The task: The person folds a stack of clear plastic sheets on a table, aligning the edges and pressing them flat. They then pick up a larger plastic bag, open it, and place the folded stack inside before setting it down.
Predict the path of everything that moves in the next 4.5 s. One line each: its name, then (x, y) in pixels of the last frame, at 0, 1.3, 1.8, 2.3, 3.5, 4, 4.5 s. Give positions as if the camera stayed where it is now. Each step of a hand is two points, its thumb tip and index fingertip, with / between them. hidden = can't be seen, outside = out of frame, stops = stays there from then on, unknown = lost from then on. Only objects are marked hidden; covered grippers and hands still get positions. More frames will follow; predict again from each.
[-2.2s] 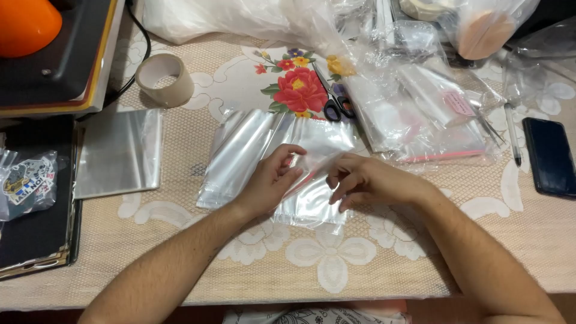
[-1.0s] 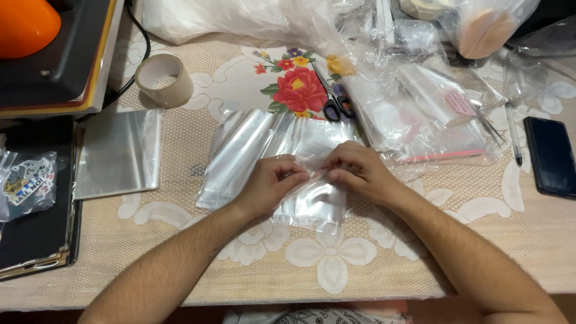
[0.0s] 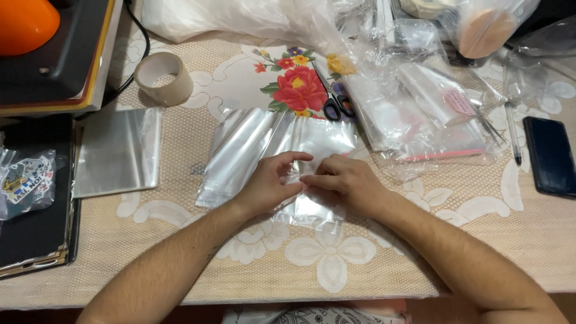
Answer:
left hand: (306, 186)/(314, 157) (309, 182)/(321, 165) (304, 177)/(318, 169) (313, 176)/(318, 171) (314, 174)/(318, 171) (309, 188)/(325, 156) (299, 209)/(342, 175)
right hand: (309, 188)/(305, 181) (325, 158)/(325, 144) (342, 214)/(331, 202) (327, 176)/(327, 172) (331, 164)/(329, 159) (323, 183)/(329, 125) (331, 181)/(338, 170)

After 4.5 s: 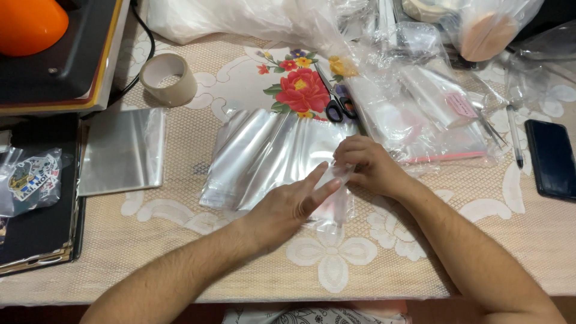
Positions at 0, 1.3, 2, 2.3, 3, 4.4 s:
left hand: (301, 208)/(344, 175) (315, 208)/(325, 201) (332, 203)/(329, 204) (317, 227)/(321, 216) (312, 174)/(312, 171) (325, 190)/(319, 187)
right hand: (333, 181)/(340, 170) (326, 168)/(323, 163) (325, 168)/(323, 163) (327, 166)/(326, 163) stops

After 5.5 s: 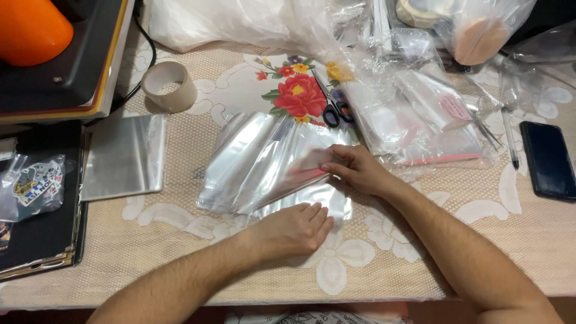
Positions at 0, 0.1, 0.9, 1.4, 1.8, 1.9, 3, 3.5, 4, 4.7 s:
left hand: (317, 231)/(328, 220) (321, 227)/(327, 219) (303, 164)/(319, 161) (325, 217)/(325, 215) (321, 192)/(317, 189) (316, 185)/(313, 182) (324, 201)/(322, 201) (318, 179)/(312, 178) (324, 182)/(330, 176) (329, 228)/(332, 213)

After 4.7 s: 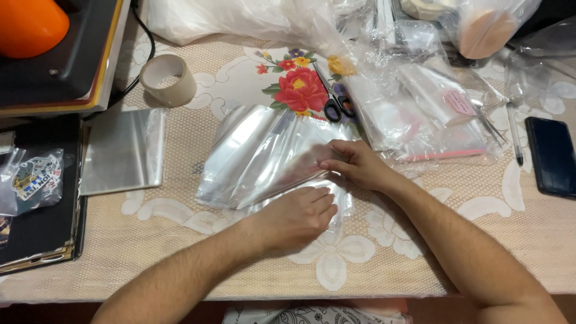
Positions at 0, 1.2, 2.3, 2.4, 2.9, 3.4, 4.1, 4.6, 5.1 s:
left hand: (330, 223)/(332, 208) (323, 226)/(325, 212) (305, 159)/(302, 147) (325, 192)/(331, 183) (318, 228)/(328, 218) (318, 192)/(323, 188) (311, 182)/(324, 159) (308, 183)/(316, 158) (315, 182)/(325, 177)

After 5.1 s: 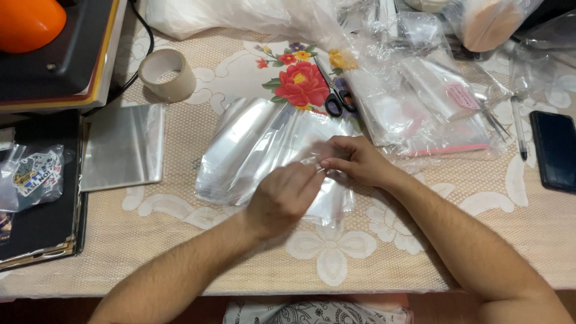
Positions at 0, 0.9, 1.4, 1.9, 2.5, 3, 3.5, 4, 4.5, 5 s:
left hand: (316, 177)/(326, 172) (312, 169)/(314, 161) (332, 227)/(333, 207) (326, 192)/(329, 186) (335, 233)/(349, 211) (325, 199)/(329, 186) (315, 174)/(323, 169) (329, 200)/(336, 196) (322, 210)/(325, 206) (308, 172)/(311, 168)
right hand: (322, 164)/(322, 157) (326, 152)/(323, 156) (325, 159)/(324, 158) (325, 160)/(325, 157) stops

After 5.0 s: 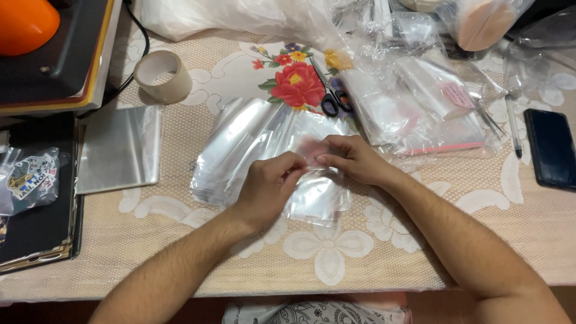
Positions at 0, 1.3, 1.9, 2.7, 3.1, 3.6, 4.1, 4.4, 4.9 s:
left hand: (305, 172)/(307, 168) (320, 181)/(315, 180) (328, 191)/(330, 184) (319, 216)/(332, 203) (316, 198)/(320, 195) (307, 170)/(310, 166) (313, 161)/(302, 165) (305, 153)/(298, 155) (322, 222)/(324, 210)
right hand: (317, 161)/(316, 158) (319, 161)/(319, 157) (322, 159)/(320, 156) (322, 159)/(320, 156) (320, 159)/(319, 156) (317, 160)/(313, 155) (328, 142)/(317, 154) (318, 162)/(316, 156) (317, 162)/(317, 158)

